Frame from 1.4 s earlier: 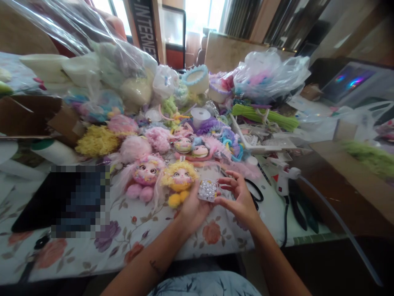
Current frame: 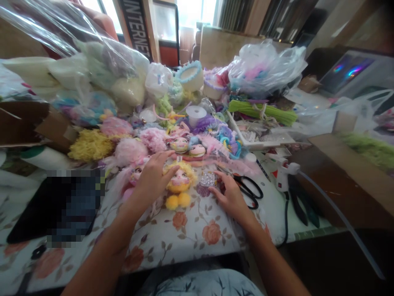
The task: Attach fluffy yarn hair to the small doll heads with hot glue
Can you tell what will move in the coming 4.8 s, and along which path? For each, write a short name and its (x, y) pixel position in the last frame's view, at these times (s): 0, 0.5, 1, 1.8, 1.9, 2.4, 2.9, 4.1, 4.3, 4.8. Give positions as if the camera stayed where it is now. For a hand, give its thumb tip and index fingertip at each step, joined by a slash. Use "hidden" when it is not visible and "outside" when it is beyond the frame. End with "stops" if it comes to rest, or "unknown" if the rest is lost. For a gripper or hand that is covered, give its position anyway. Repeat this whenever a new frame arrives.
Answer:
white hot glue gun: (284, 172) (284, 172) (284, 172) (284, 172) (284, 172) (286, 170) (241, 187) (210, 190) stops
left hand: (178, 165)/(175, 153) (181, 176)/(179, 159) (189, 184)/(187, 157) (180, 191)/(176, 170) (179, 191)/(175, 170) (176, 185)/(171, 167) (176, 185)/(169, 165) stops
right hand: (212, 186)/(213, 172) (214, 185)/(215, 176) (216, 185)/(215, 175) (279, 189)/(294, 185) (280, 186)/(288, 181) (277, 179)/(282, 181) (227, 202)/(224, 193) (201, 201)/(201, 209) stops

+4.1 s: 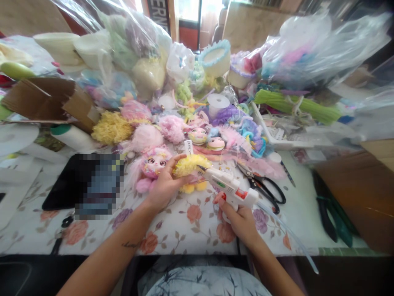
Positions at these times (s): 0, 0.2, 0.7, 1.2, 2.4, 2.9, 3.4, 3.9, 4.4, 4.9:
white hot glue gun: (233, 188) (232, 188) (232, 189) (232, 189) (248, 194) (317, 179) (316, 176) (317, 179) stops
right hand: (219, 198)/(218, 206) (219, 198)/(218, 206) (219, 198)/(217, 207) (218, 199)/(216, 203) (235, 202)/(230, 198) (302, 181)/(299, 182) (302, 179)/(302, 179) (252, 180)/(249, 183) (228, 173)/(228, 178) (227, 172)/(227, 177)

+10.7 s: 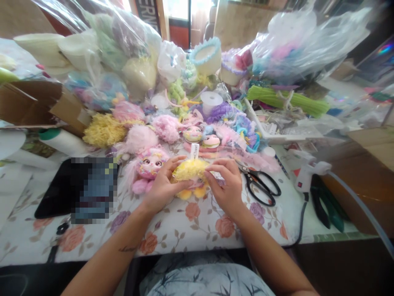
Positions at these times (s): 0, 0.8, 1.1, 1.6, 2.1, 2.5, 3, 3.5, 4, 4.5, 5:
yellow fluffy-haired doll: (191, 175) (192, 176) (191, 176) (189, 173) (191, 175) (191, 175) (186, 168) stops
white hot glue gun: (307, 170) (307, 170) (307, 170) (307, 170) (310, 169) (334, 176) (250, 178) (229, 184) stops
left hand: (194, 181)/(186, 157) (195, 182)/(187, 158) (195, 183)/(187, 159) (192, 177)/(183, 155) (195, 182)/(188, 161) (194, 180)/(190, 166) (187, 172)/(186, 163) (190, 172)/(184, 158) stops
right hand: (208, 171)/(206, 171) (212, 169)/(208, 170) (203, 173)/(201, 173) (300, 182)/(307, 176) (289, 175)/(303, 181) (302, 180)/(307, 182) (231, 192)/(226, 189) (216, 194)/(210, 198) (215, 193)/(214, 202) (214, 194)/(215, 203) (214, 195)/(213, 200)

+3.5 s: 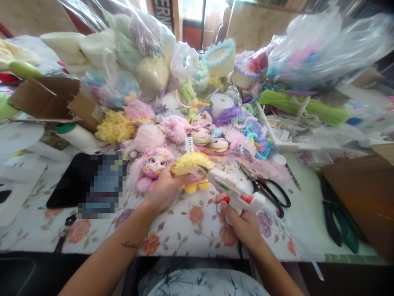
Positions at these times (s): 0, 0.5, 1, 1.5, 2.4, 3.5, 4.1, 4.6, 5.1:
white hot glue gun: (238, 192) (236, 190) (235, 191) (235, 190) (246, 195) (323, 184) stops
right hand: (222, 200)/(216, 204) (221, 199)/(219, 208) (220, 200)/(220, 209) (220, 200)/(218, 206) (231, 204)/(226, 200) (318, 196)/(324, 193) (231, 174)/(230, 180) (228, 173)/(229, 179) (227, 172)/(224, 174)

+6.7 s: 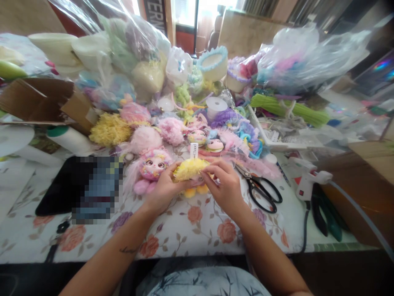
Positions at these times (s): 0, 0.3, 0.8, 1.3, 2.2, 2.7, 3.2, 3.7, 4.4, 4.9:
right hand: (206, 172)/(202, 174) (206, 172)/(202, 174) (209, 171)/(206, 172) (206, 174)/(203, 173) (213, 171)/(210, 169) (205, 175)/(202, 172) (208, 175)/(206, 171) (210, 173)/(207, 170) (210, 172)/(205, 170) (233, 167)/(229, 161)

